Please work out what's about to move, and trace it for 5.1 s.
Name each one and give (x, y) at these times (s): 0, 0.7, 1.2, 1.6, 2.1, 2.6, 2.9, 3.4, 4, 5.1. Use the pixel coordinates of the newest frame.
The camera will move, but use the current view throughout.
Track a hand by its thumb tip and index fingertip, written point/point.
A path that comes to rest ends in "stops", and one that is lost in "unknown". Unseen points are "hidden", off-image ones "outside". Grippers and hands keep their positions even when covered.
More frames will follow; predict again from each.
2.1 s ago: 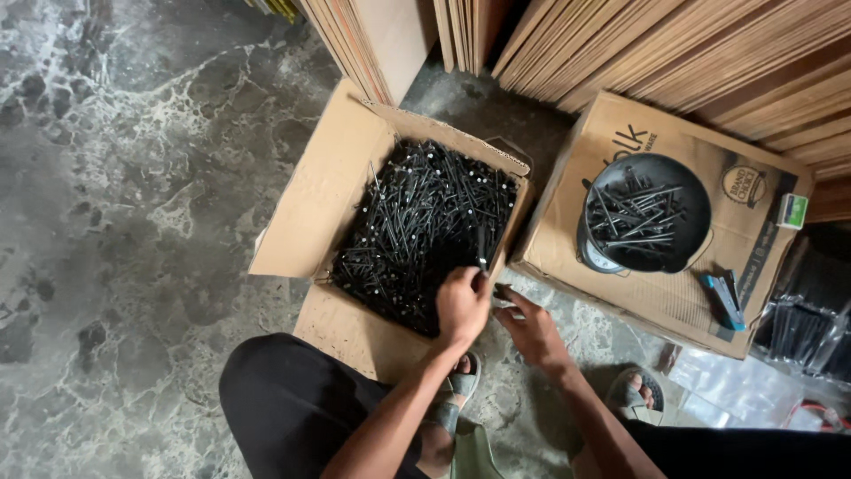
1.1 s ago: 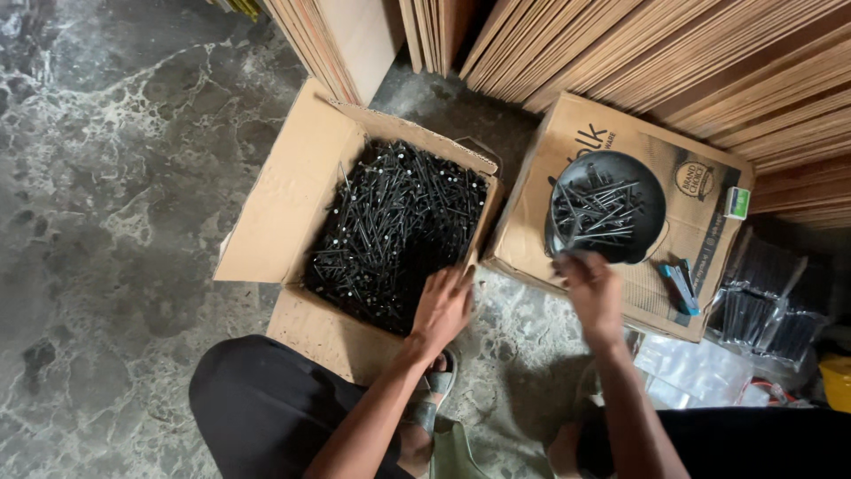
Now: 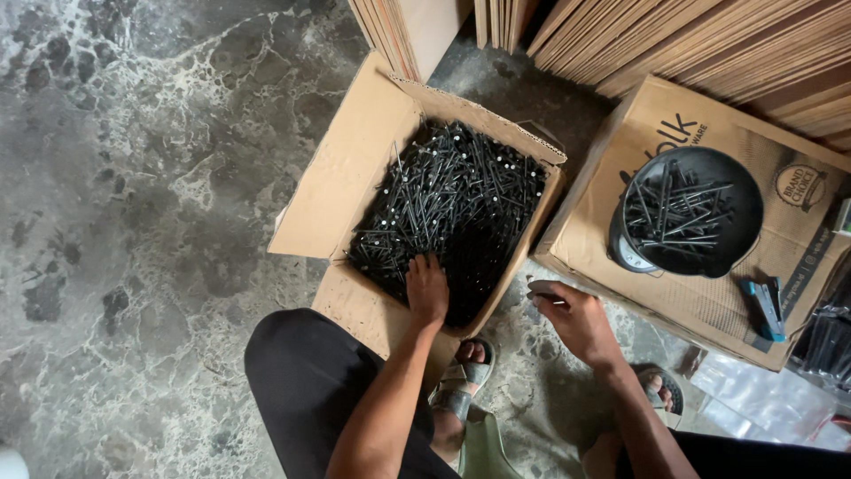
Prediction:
small bunch of dark nails: hidden hidden hidden hidden (471, 239) (566, 275) (635, 259) (668, 231) hidden hidden
left hand: (441, 271)/(431, 259) (460, 280)/(459, 265) (457, 275)/(456, 268) (455, 279)/(453, 270) (478, 258)/(483, 249) (549, 313)/(570, 308) (511, 286)/(514, 274) (461, 285)/(461, 274) (467, 285)/(464, 278) (475, 282)/(476, 268)
right hand: (537, 301)/(530, 287) (534, 305)/(528, 290) (531, 308)/(525, 293) (534, 310)/(527, 295) (533, 304)/(527, 295) (567, 285)/(552, 286) (621, 279)/(622, 269) (657, 266)/(675, 249) (526, 320)/(525, 310) (524, 331)/(517, 316)

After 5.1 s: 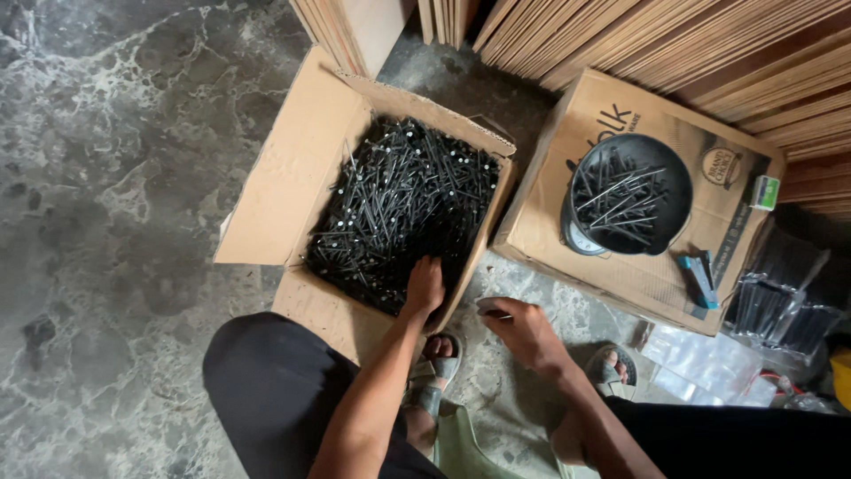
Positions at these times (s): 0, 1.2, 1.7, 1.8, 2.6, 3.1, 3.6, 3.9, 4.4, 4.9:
small bunch of dark nails: hidden hidden (436, 276) (434, 277) (517, 285) (523, 300) (621, 243) (616, 229) hidden hidden
left hand: (436, 279)/(437, 264) (439, 268)/(441, 270) (435, 279)/(434, 278) (433, 277)/(432, 280) (495, 314)/(508, 306) (513, 324)/(531, 309) (433, 295)/(438, 271) (406, 283)/(415, 263) (420, 294)/(423, 278) (429, 297)/(424, 271)
right hand: (486, 322)/(478, 309) (494, 316)/(488, 301) (494, 324)/(493, 314) (493, 326)/(494, 319) (506, 283)/(497, 290) (525, 294)/(522, 295) (618, 253)/(619, 250) (610, 251)/(625, 238) (490, 308)/(485, 296) (483, 317)/(474, 305)

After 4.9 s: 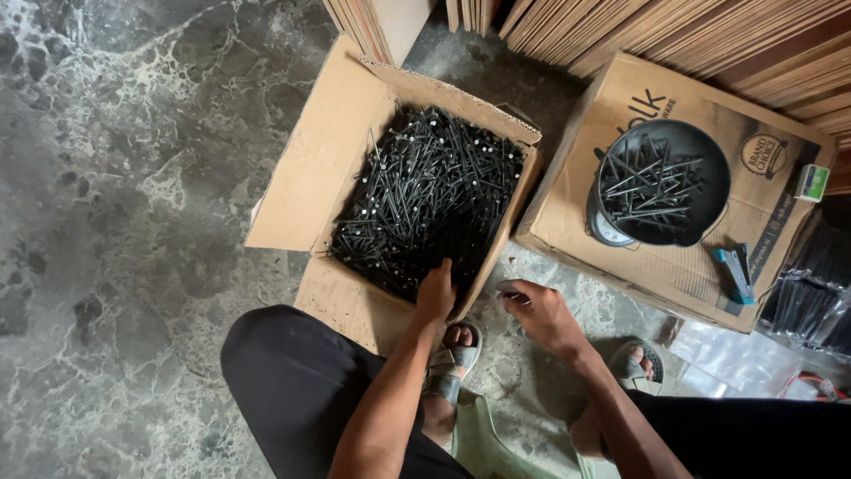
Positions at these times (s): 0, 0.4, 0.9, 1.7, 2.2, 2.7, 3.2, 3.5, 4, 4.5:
small bunch of dark nails: hidden (459, 272) (471, 275) (501, 282) (597, 253) (675, 221) hidden hidden hidden hidden
left hand: (451, 286)/(447, 260) (460, 277)/(458, 260) (462, 273)/(461, 267) (496, 263)/(497, 259) (551, 291)/(556, 271) (499, 283)/(502, 266) (438, 269)/(443, 256) (458, 268)/(457, 261) (451, 273)/(458, 263) (446, 277)/(449, 271)
right hand: (505, 305)/(497, 292) (507, 304)/(499, 291) (512, 304)/(503, 290) (514, 286)/(499, 292) (581, 256)/(575, 265) (661, 232)/(667, 227) (555, 274)/(558, 256) (510, 306)/(507, 292) (517, 314)/(510, 299) (518, 310)/(515, 299)

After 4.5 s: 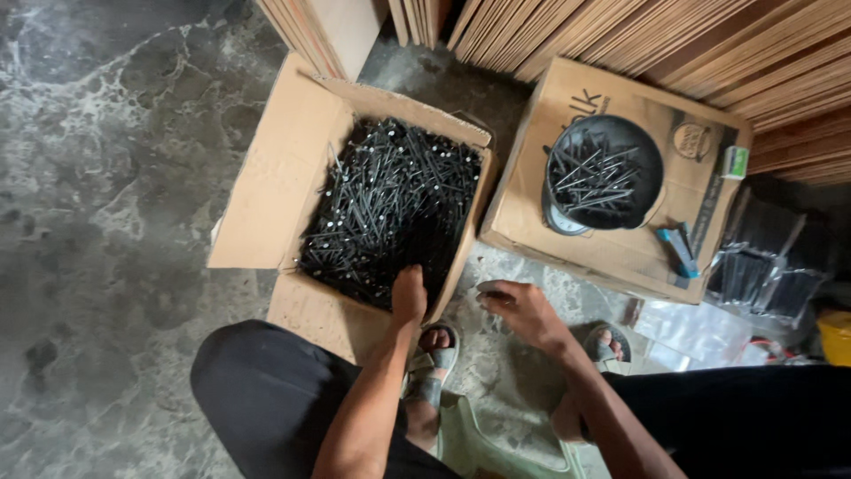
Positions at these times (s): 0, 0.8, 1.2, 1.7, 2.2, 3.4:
left hand: (416, 283)/(418, 276) (423, 258)/(424, 252) (419, 249)/(419, 244) (427, 250)/(427, 243) (436, 239)/(435, 237) (417, 254)/(420, 253)
right hand: (482, 305)/(480, 294) (483, 295)/(479, 284) (480, 290)/(473, 277) (489, 293)/(484, 282) (493, 293)/(486, 281) (480, 293)/(475, 283)

